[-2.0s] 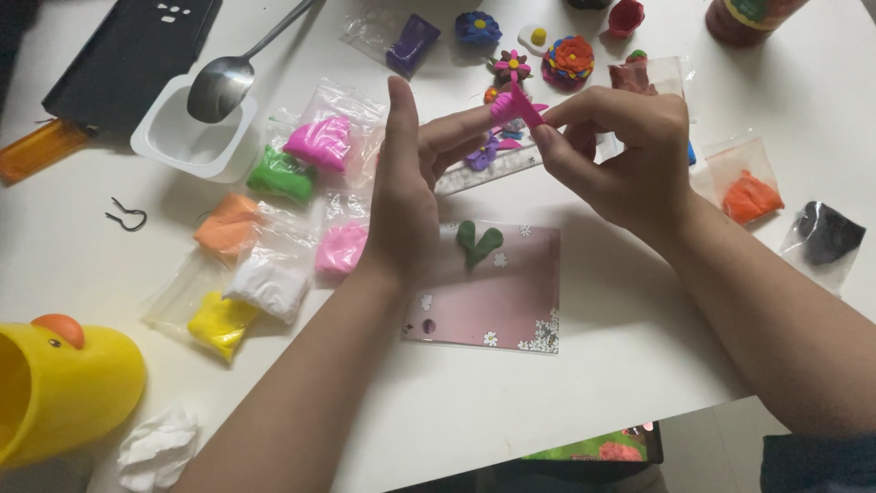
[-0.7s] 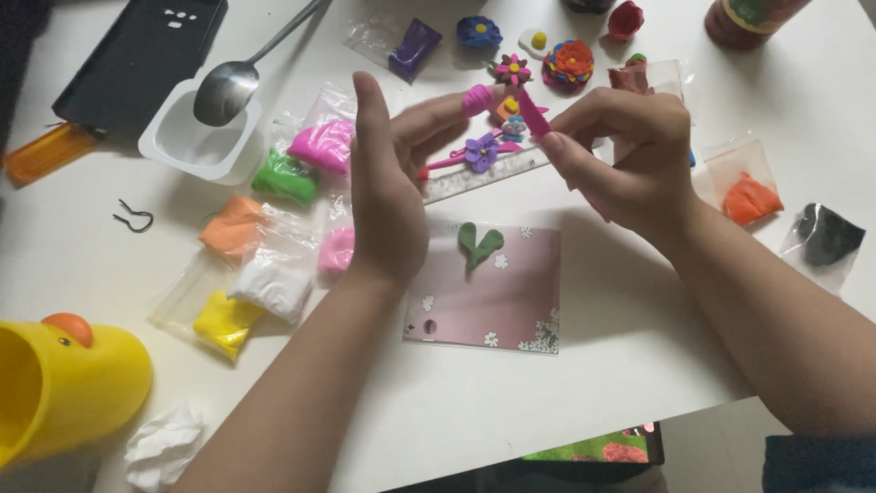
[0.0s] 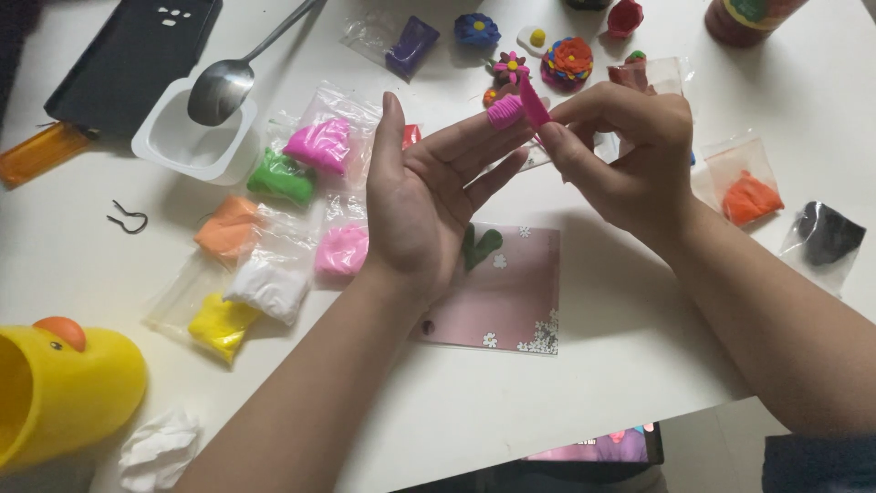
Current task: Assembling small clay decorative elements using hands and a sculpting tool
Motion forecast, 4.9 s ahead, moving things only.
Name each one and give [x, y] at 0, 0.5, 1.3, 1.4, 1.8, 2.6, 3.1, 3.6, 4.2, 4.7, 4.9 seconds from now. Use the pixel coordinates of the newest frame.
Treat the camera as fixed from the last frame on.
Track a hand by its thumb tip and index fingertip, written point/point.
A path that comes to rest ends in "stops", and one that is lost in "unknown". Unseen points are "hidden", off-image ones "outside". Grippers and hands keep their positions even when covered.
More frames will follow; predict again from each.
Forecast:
small pink clay piece: [504, 111] [504, 110] [502, 115] [503, 117] [502, 121] [460, 110] [487, 120] [512, 130] [501, 131] [495, 132] [492, 127]
pink plastic sculpting knife: [538, 115] [538, 117] [533, 122] [531, 122] [527, 133] [532, 98] [525, 102] [544, 92] [555, 89] [548, 100] [553, 93]
left hand: [390, 96]/[512, 109] [388, 95]/[510, 110] [405, 102]/[511, 111] [428, 125]/[509, 113] [464, 155]/[504, 120] [452, 82]/[477, 108] [481, 107]/[474, 132] [526, 141]/[533, 134] [520, 138]/[521, 146] [519, 138]/[524, 140] [514, 134]/[513, 141]
right hand: [543, 123]/[550, 133] [545, 125]/[552, 131] [538, 132]/[546, 139] [537, 132]/[547, 143] [534, 142]/[545, 149] [541, 110]/[544, 110] [532, 115]/[534, 108] [547, 104]/[541, 102] [559, 105]/[551, 102] [556, 114]/[545, 110] [560, 106]/[552, 109]

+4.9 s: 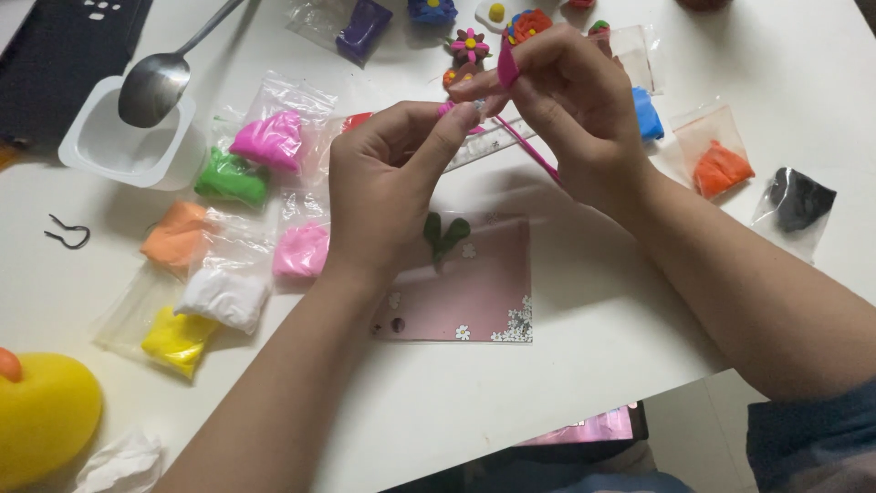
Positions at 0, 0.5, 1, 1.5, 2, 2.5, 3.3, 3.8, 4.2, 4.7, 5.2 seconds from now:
small pink clay piece: [446, 108] [432, 104] [430, 106] [428, 109] [426, 112] [439, 94] [445, 94] [447, 78] [453, 80] [453, 82] [447, 78]
pink plastic sculpting knife: [506, 67] [516, 54] [521, 60] [518, 66] [513, 51] [487, 79] [488, 86] [531, 56] [494, 66] [491, 71] [484, 73]
left hand: [470, 114]/[471, 122] [453, 107]/[457, 120] [443, 103]/[451, 132] [430, 102]/[442, 127] [383, 75]/[448, 115] [358, 84]/[454, 89] [367, 80]/[462, 92] [364, 70]/[470, 70] [353, 67]/[474, 74] [358, 69]/[477, 74] [377, 76]/[474, 65]
right hand: [514, 80]/[508, 85] [523, 67]/[516, 67] [525, 71]/[522, 73] [522, 76]/[513, 75] [521, 66]/[514, 66] [491, 73]/[487, 71] [493, 67]/[480, 72] [497, 61]/[486, 65] [506, 51]/[504, 58] [497, 60]/[498, 62] [504, 55]/[491, 67]

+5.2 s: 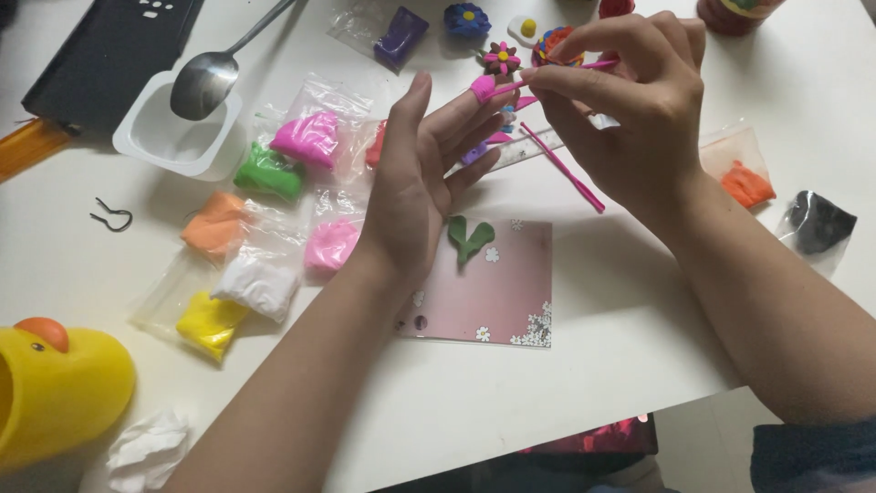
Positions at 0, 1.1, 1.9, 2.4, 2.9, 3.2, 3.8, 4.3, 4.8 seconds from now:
small pink clay piece: [483, 88] [490, 91] [491, 96] [490, 94] [502, 91] [501, 95] stops
pink plastic sculpting knife: [517, 85] [517, 91] [516, 90] [516, 92] [532, 82] [536, 75] [533, 82] stops
left hand: [421, 82]/[507, 77] [407, 76]/[512, 85] [399, 76]/[512, 90] [417, 81]/[507, 88] [383, 73]/[518, 88] [386, 68]/[516, 91] [391, 70]/[519, 89] [406, 75]/[521, 92] [409, 82]/[513, 92]
right hand: [537, 69]/[524, 79] [533, 70]/[523, 88] [533, 71]/[525, 86] [526, 72]/[516, 86] [537, 70]/[536, 75] [546, 59]/[549, 67] [541, 63]/[543, 72] [545, 67]/[533, 88] [550, 60]/[539, 87]

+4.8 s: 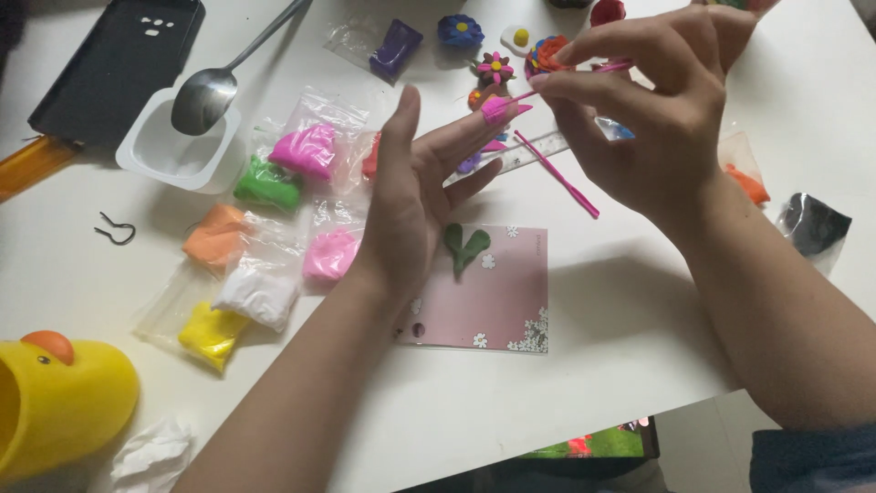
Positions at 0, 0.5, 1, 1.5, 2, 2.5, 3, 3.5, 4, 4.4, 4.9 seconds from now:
small pink clay piece: [495, 110] [488, 108] [493, 111] [486, 112] [495, 116] [497, 119] [506, 90] [494, 80] stops
pink plastic sculpting knife: [527, 95] [527, 92] [523, 98] [519, 100] [523, 103] [523, 110] [569, 101] [568, 111] stops
left hand: [408, 95]/[510, 101] [391, 87]/[508, 104] [411, 92]/[515, 102] [411, 99]/[501, 101] [410, 95]/[514, 107] [416, 97]/[516, 109] [431, 108]/[511, 89] [395, 95]/[507, 77] [401, 100]/[510, 80] [400, 100]/[502, 87] [387, 97]/[508, 87]
right hand: [547, 69]/[536, 95] [545, 67]/[539, 89] [536, 76]/[529, 95] [533, 75]/[526, 98] [535, 80]/[524, 102] [529, 88]/[522, 107] [545, 85]/[551, 93] [537, 97]/[545, 91] [536, 100]/[546, 93] [533, 100]/[539, 97] [536, 100]/[534, 97]

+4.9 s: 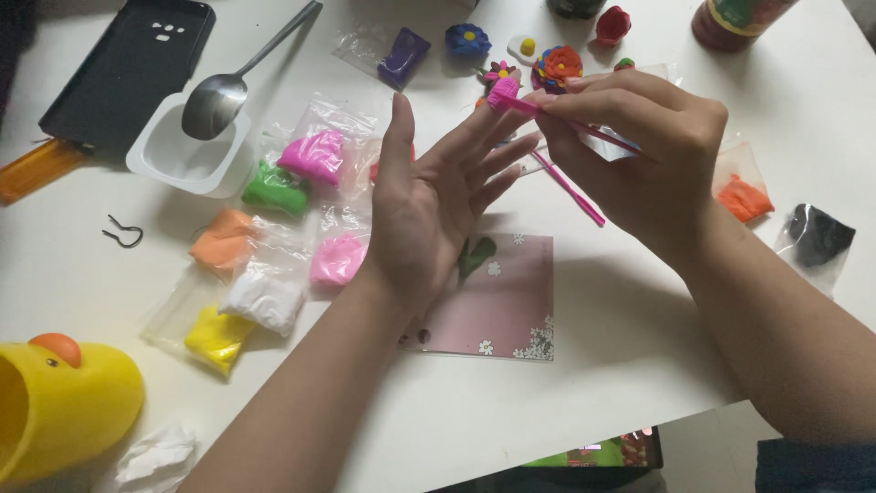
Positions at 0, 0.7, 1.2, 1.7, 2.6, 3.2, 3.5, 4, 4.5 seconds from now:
small pink clay piece: [502, 93] [494, 109] [486, 114] [498, 130] stops
pink plastic sculpting knife: [571, 125] [549, 126] [539, 100] [527, 114] [521, 119] [518, 120] [521, 111] [523, 119] [522, 119]
left hand: [396, 104]/[515, 95] [413, 128]/[496, 96] [358, 102]/[500, 111] [373, 102]/[511, 126] [375, 100]/[515, 121] [362, 103]/[509, 128] [367, 101]/[516, 129] stops
right hand: [542, 108]/[541, 105] [540, 124]/[539, 125] [552, 91]/[558, 99] [536, 94]/[532, 102] [529, 99]/[528, 112] [526, 100]/[526, 113] [534, 96]/[537, 104] stops

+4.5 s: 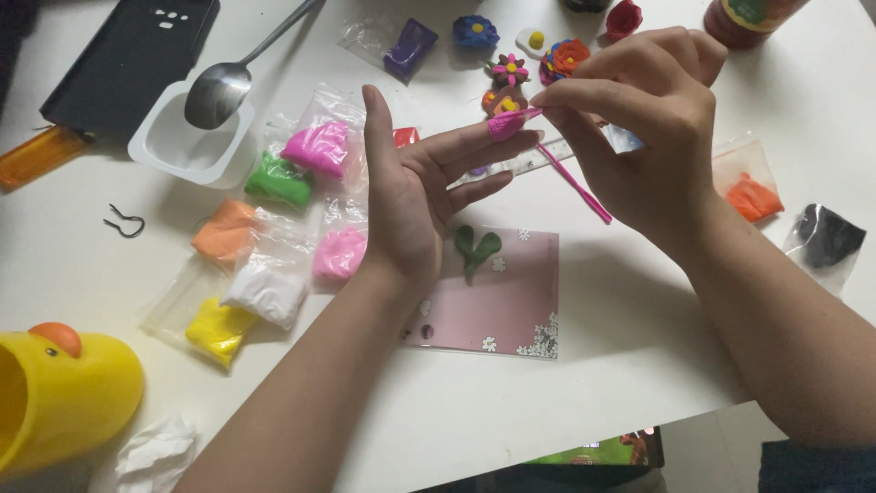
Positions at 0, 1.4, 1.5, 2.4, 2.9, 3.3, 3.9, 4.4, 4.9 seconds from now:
small pink clay piece: [504, 126] [492, 127] [494, 126] [485, 130] [485, 131] [486, 131] [483, 136] [484, 134] [492, 140]
pink plastic sculpting knife: [528, 111] [515, 116] [516, 117] [527, 105] [512, 120] [510, 120] [506, 127] [511, 112] [511, 109]
left hand: [369, 93]/[523, 120] [388, 95]/[507, 122] [387, 96]/[507, 123] [377, 93]/[498, 128] [377, 93]/[500, 129] [379, 95]/[499, 129] [412, 113]/[493, 135] [385, 97]/[497, 136] [398, 101]/[503, 139]
right hand: [538, 92]/[542, 102] [529, 95]/[530, 117] [532, 97]/[530, 116] [544, 80]/[544, 97] [526, 107]/[522, 114] [523, 112]/[520, 115] [522, 113]/[519, 123] [528, 102]/[528, 109] [531, 99]/[528, 104]

